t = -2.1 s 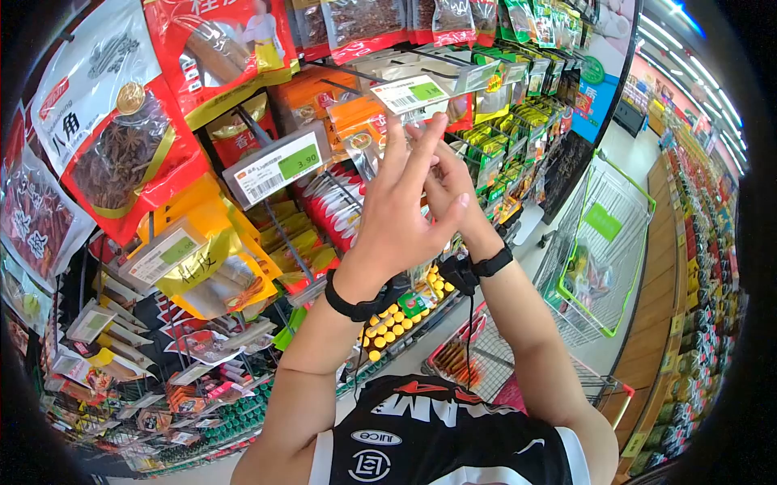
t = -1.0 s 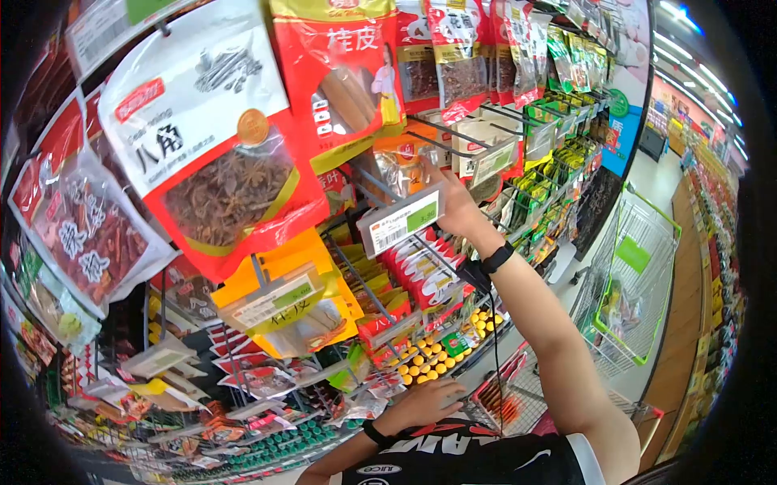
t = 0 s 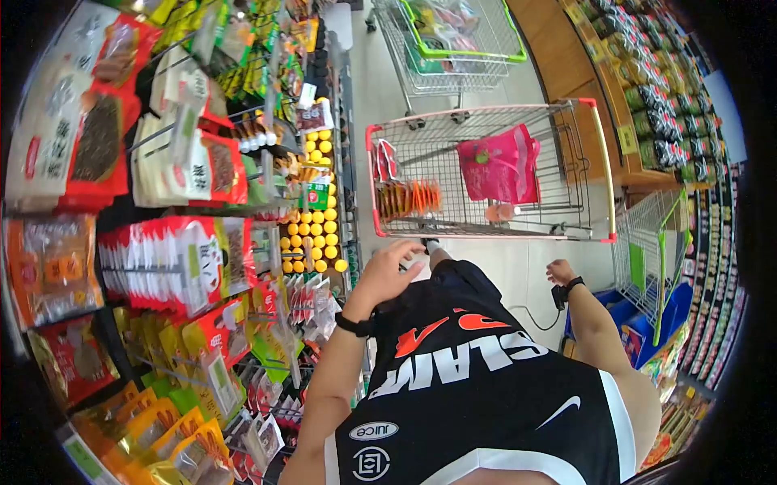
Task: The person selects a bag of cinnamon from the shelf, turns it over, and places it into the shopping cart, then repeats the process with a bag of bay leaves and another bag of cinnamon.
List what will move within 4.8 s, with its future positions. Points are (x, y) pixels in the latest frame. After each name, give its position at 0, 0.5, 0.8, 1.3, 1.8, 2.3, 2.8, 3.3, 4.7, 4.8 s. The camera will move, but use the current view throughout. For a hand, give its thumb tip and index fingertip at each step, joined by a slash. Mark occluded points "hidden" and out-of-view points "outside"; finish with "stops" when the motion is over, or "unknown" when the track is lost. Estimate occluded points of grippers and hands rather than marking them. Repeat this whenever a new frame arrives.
orange-topped clear bag of cinnamon: hidden hidden (441, 189) (441, 183) (442, 173) (422, 223) (358, 364) (349, 393) (184, 211) (157, 218)
left hand: (421, 265)/(420, 250) (447, 191)/(449, 194) (446, 199)/(437, 200) (438, 191)/(432, 196) (447, 181)/(441, 184) (414, 243)/(413, 249) (347, 374)/(353, 376) (335, 410)/(342, 406) outside outside
right hand: (545, 266)/(545, 269) (541, 234)/(535, 244) (541, 235)/(535, 240) (543, 230)/(534, 240) (543, 223)/(532, 231) (516, 222)/(509, 231) (403, 374)/(345, 337) (389, 397)/(331, 365) (247, 308)/(198, 159) (229, 310)/(156, 162)

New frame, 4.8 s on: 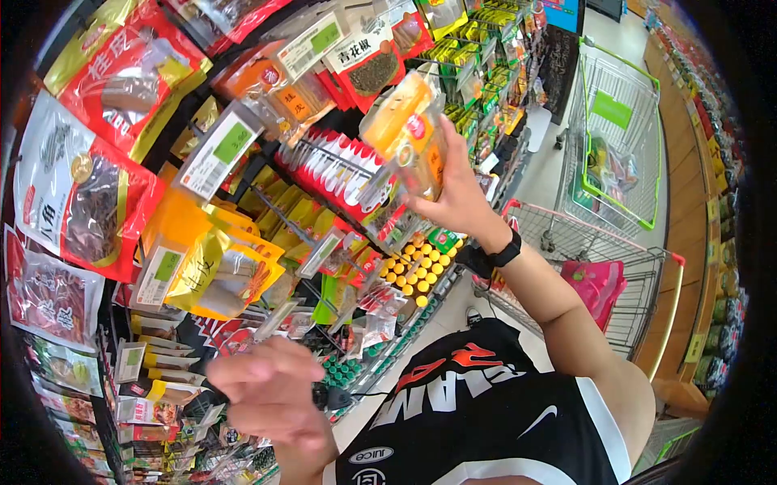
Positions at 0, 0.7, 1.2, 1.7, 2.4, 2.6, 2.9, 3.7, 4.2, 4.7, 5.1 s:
orange-topped clear bag of cinnamon: (410, 136) (352, 98) (320, 87) (321, 95) (280, 87) (288, 97) stops
white and green price tag in clear holder: (311, 45) (318, 26) (289, 19) (314, 46) stops
left hand: (342, 438)/(294, 390) (386, 104)/(345, 31) (380, 94)/(331, 31) (468, 256)/(481, 213) (415, 352)/(415, 332) (414, 373)/(412, 354) (415, 389)/(414, 373) (507, 371)/(513, 353) (535, 323)/(536, 306) (541, 302)/(540, 286) (544, 305)/(544, 289)
right hand: (408, 196)/(445, 115) (373, 150)/(390, 70) (342, 128)/(364, 52) (343, 130)/(361, 57) (308, 147)/(312, 81) (321, 163)/(314, 103) (385, 252)/(378, 214) (525, 309)/(530, 303) (526, 282)/(528, 278) (518, 280)/(519, 280) (549, 271)/(552, 281)

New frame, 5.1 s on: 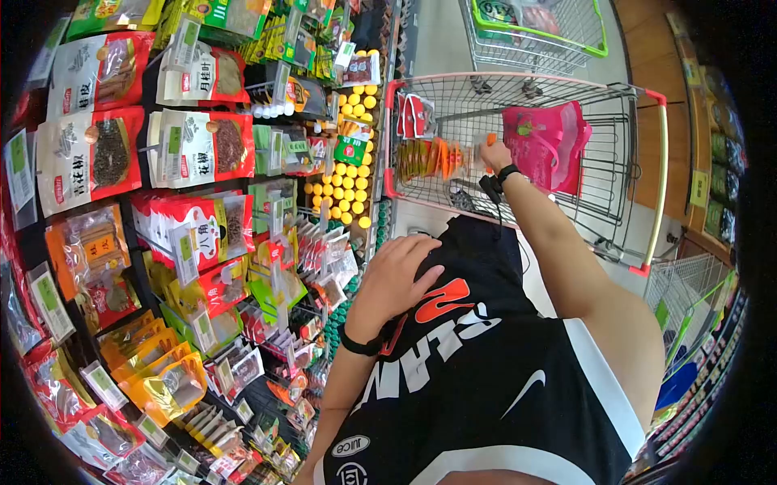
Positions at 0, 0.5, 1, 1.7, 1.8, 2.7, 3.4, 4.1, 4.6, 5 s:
orange-topped clear bag of cinnamon: (477, 158) (350, 201) (261, 271) (259, 302) (259, 305) (281, 296) (276, 305) (209, 306) (139, 225) (123, 238)
white and green price tag in clear holder: (19, 170) (19, 170) (19, 170) (19, 170) (19, 170) (19, 170) (19, 170) (19, 170) (19, 170) (45, 258)
left hand: (439, 269)/(435, 244) (369, 250)/(326, 220) (273, 291)/(272, 274) (272, 316)/(258, 298) (272, 315)/(261, 299) (289, 304)/(286, 299) (289, 315)/(278, 293) (238, 339)/(225, 321) (127, 354)/(98, 345) (105, 366)/(71, 356)
right hand: (480, 143)/(490, 151) (414, 169)/(384, 174) (311, 263)/(307, 256) (294, 313)/(286, 294) (291, 320)/(284, 298) (310, 306)/(298, 287) (309, 316)/(303, 300) (260, 307)/(250, 290) (176, 224)/(175, 217) (138, 228)/(136, 222)

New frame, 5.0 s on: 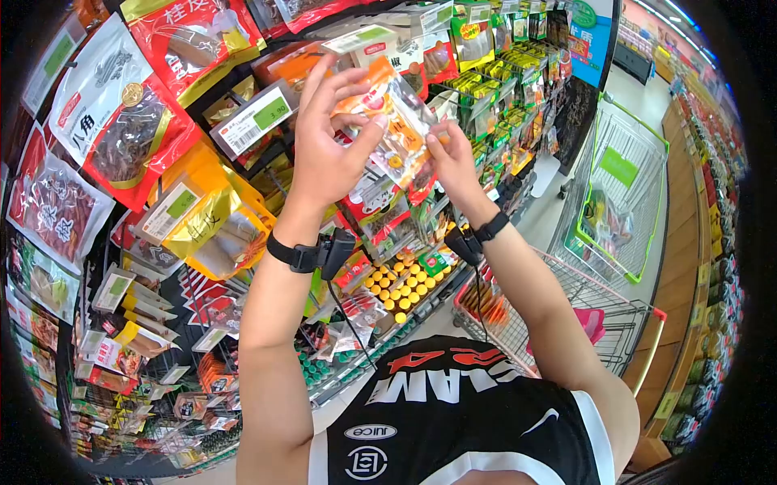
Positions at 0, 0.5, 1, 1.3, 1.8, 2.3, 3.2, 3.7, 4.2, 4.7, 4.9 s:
orange-topped clear bag of cinnamon: (391, 125) (377, 96) (375, 95) (373, 98) (359, 94) (334, 95) stops
white and green price tag in clear holder: (362, 42) (351, 24) (347, 28) (346, 30) (353, 53) stops
left hand: (380, 119)/(363, 70) (371, 113)/(365, 69) (370, 121)/(369, 77) (368, 124)/(367, 82) (398, 176)/(395, 137) (420, 315)/(426, 298) (481, 313)/(484, 298) (446, 351)/(443, 350) (413, 377)/(410, 377) (430, 361)/(426, 358) (433, 352)/(430, 350)
right hand: (427, 137)/(427, 134) (413, 112)/(414, 111) (411, 115)/(413, 112) (413, 119)/(414, 116) (401, 119)/(406, 98) (379, 133)/(376, 112) (511, 312)/(511, 313) (502, 326)/(502, 310) (492, 331)/(497, 325) (506, 312)/(510, 320) (521, 297)/(520, 303)

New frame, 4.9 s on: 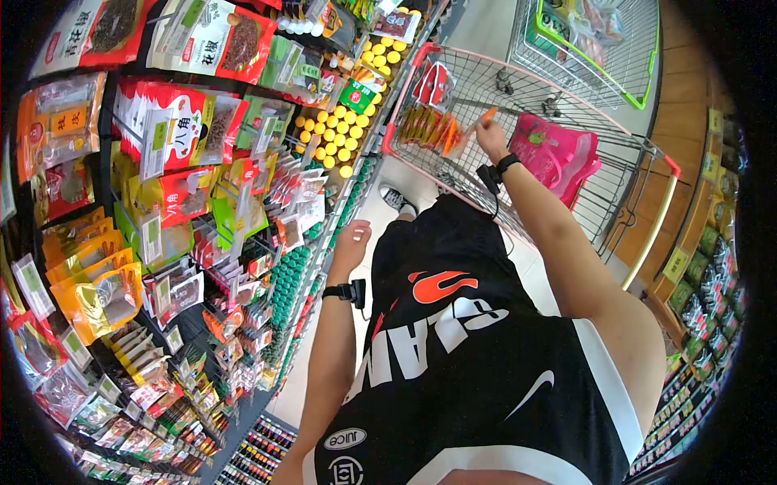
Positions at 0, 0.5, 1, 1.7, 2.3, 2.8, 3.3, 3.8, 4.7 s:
orange-topped clear bag of cinnamon: (474, 132) (408, 146) (336, 157) (287, 161) (282, 164) (291, 170) (289, 181) (286, 171) (262, 171)
left hand: (370, 229)/(367, 225) (401, 157)/(390, 141) (332, 168)/(335, 150) (296, 179)/(296, 164) (288, 184)/(282, 161) (294, 188)/(299, 171) (291, 200)/(287, 170) (290, 187)/(290, 169) (285, 179)/(280, 165)
right hand: (474, 122)/(477, 127) (424, 133)/(397, 144) (368, 177)/(367, 153) (291, 167)/(298, 159) (285, 176)/(279, 157) (294, 175)/(290, 162) (298, 184)/(296, 163) (293, 176)/(298, 166) (280, 199)/(269, 163)

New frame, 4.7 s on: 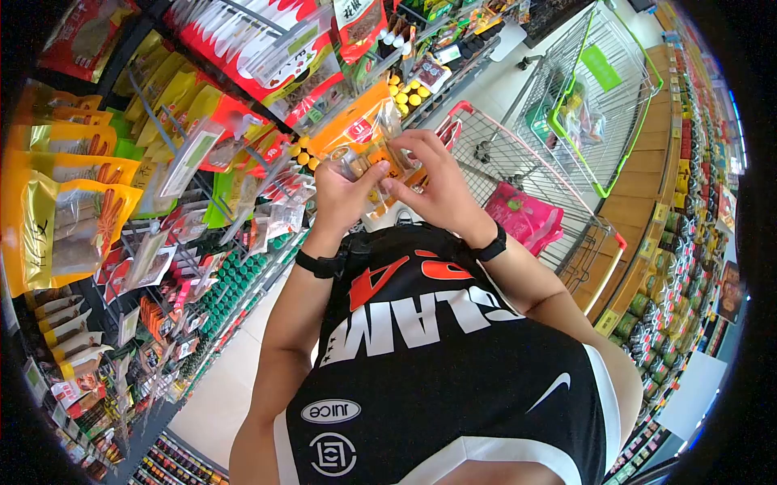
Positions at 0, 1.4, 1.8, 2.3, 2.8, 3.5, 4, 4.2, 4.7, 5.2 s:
orange-topped clear bag of cinnamon: (364, 148) (365, 143) (325, 69) outside outside outside outside outside outside outside
left hand: (385, 166)/(380, 151) (370, 157)/(365, 135) (302, 100)/(288, 42) unknown
right hand: (389, 183)/(395, 144) (420, 154)/(417, 101) (398, 107)/(376, 84) (388, 7)/outside outside outside outside outside outside (473, 105)/(476, 94)

